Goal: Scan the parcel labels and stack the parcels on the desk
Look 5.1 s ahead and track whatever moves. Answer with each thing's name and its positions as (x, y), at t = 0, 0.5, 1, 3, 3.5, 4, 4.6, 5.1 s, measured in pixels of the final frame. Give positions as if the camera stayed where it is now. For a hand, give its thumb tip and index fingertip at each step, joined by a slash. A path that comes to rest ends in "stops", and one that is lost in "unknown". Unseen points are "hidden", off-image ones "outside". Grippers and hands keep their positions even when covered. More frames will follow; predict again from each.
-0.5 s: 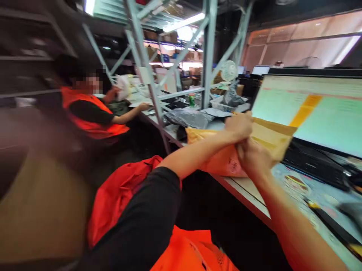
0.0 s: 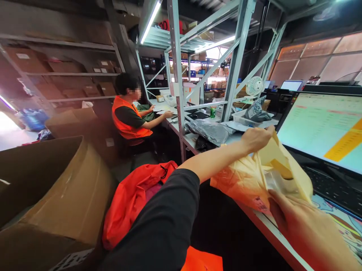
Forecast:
yellow padded mailer: (260, 175) (276, 171) (249, 165) hidden hidden hidden hidden hidden
white and yellow Sbeauty bag: (276, 182) (276, 182) (276, 182) (241, 165) (244, 182) (243, 184) (250, 177) (259, 183)
translucent yellow Sbeauty bag: hidden hidden hidden (234, 200) (238, 215) (235, 212) (233, 208) (233, 208)
left hand: (264, 131)/(267, 130) (274, 152)/(268, 147) (237, 120)/(232, 122) (229, 153)/(226, 153) (234, 166)/(232, 164) (224, 160)/(218, 152) (240, 144)/(239, 142) (267, 220)/(277, 225)
right hand: (274, 202)/(271, 203) (247, 167)/(246, 174) (238, 197)/(244, 209) unknown

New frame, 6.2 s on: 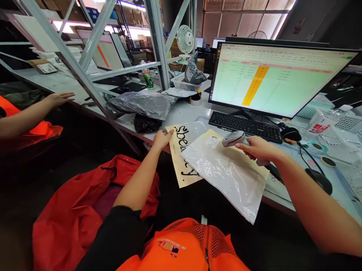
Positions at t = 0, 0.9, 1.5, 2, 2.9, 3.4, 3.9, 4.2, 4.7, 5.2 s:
translucent yellow Sbeauty bag: (186, 152) (193, 84) (216, 168) (214, 176) (205, 157) (207, 159) (205, 160) stops
gray barcode scanner: (236, 140) (236, 122) (245, 115) (225, 122) (283, 123) (270, 169) (273, 151) (300, 158) (287, 155) (289, 157)
left hand: (173, 130)/(168, 132) (191, 98)/(189, 94) (232, 206)/(236, 203) (229, 224)/(232, 221) (228, 182)/(231, 181) (226, 178)/(228, 173) (224, 196)/(229, 173) (213, 184)/(229, 170) (209, 182)/(228, 170) (209, 182)/(228, 171)
right hand: (234, 146)/(245, 150) (233, 125)/(248, 130) (242, 122)/(259, 126) (225, 131)/(237, 130) (278, 135)/(296, 139) (274, 186)/(274, 181) (273, 161)/(279, 161) (295, 164)/(303, 162) (283, 161)/(297, 158) (268, 140)/(271, 136)

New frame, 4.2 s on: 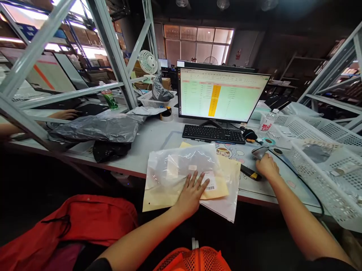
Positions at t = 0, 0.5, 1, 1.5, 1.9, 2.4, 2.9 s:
white and yellow Sbeauty bag: (229, 192) (229, 192) (229, 192) (229, 192) (210, 203) hidden hidden
translucent yellow Sbeauty bag: (182, 175) (183, 173) (182, 176) (183, 173) (161, 184) hidden hidden
gray barcode scanner: (260, 154) (252, 153) (253, 155) stops
left hand: (196, 199)/(208, 180) (192, 198)/(208, 180) (192, 198)/(208, 180) (192, 199)/(208, 181) (172, 198)/(193, 185) unknown
right hand: (258, 159)/(263, 156) (250, 159)/(258, 154) (234, 144)/(237, 140) (220, 138)/(220, 134) (206, 205)/(204, 174) unknown

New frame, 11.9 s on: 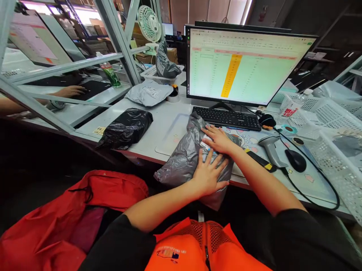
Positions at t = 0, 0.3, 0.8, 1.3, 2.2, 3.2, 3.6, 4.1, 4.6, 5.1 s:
gray barcode scanner: (273, 151) (273, 151) (270, 144) (266, 128) (245, 140) (285, 145) stops
large gray plastic parcel: (195, 160) (196, 159) (198, 162) (200, 163) (196, 162) (198, 162) (198, 160) (183, 133) (198, 151) (195, 157)
black and yellow utility knife: (260, 160) (260, 160) (260, 160) (260, 160) (260, 160) (260, 160) (260, 160) (258, 162) (267, 155) (203, 161)
left hand: (229, 182)/(228, 160) (226, 183)/(224, 162) (221, 160)/(212, 143) (222, 168)/(217, 148) (220, 182)/(214, 161) (190, 195)/(204, 181) (189, 188)/(204, 181) (144, 136)/(149, 137) (178, 136)/(172, 123) (190, 137)/(192, 138)
right hand: (206, 138)/(203, 129) (216, 130)/(214, 124) (262, 152)/(274, 150) (263, 141)/(269, 144) (246, 148)/(246, 146) (241, 128)/(243, 127) (236, 126)/(238, 123) (246, 156)/(248, 147) (256, 146)/(252, 138) (206, 152)/(202, 146)

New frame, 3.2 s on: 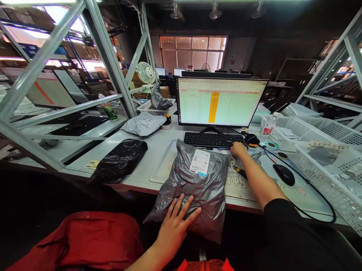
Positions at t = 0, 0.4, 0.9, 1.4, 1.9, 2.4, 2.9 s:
large gray plastic parcel: (193, 188) (194, 186) (176, 160) (192, 176) (190, 182) (191, 184) (189, 179)
black and yellow utility knife: (240, 171) (240, 171) (243, 180) (244, 174) (194, 186) (241, 173) (251, 183)
left hand: (189, 229)/(201, 208) (187, 220)/(201, 209) (140, 167)/(145, 167) (172, 163)/(166, 150) (184, 163)/(185, 163) (191, 167)/(188, 164) (188, 152)/(188, 152)
right hand: (230, 148)/(232, 147) (226, 147)/(227, 144) (240, 175)/(240, 166) (244, 165)/(240, 158) (200, 176)/(196, 170) (241, 172)/(241, 166) (187, 191)/(192, 192)

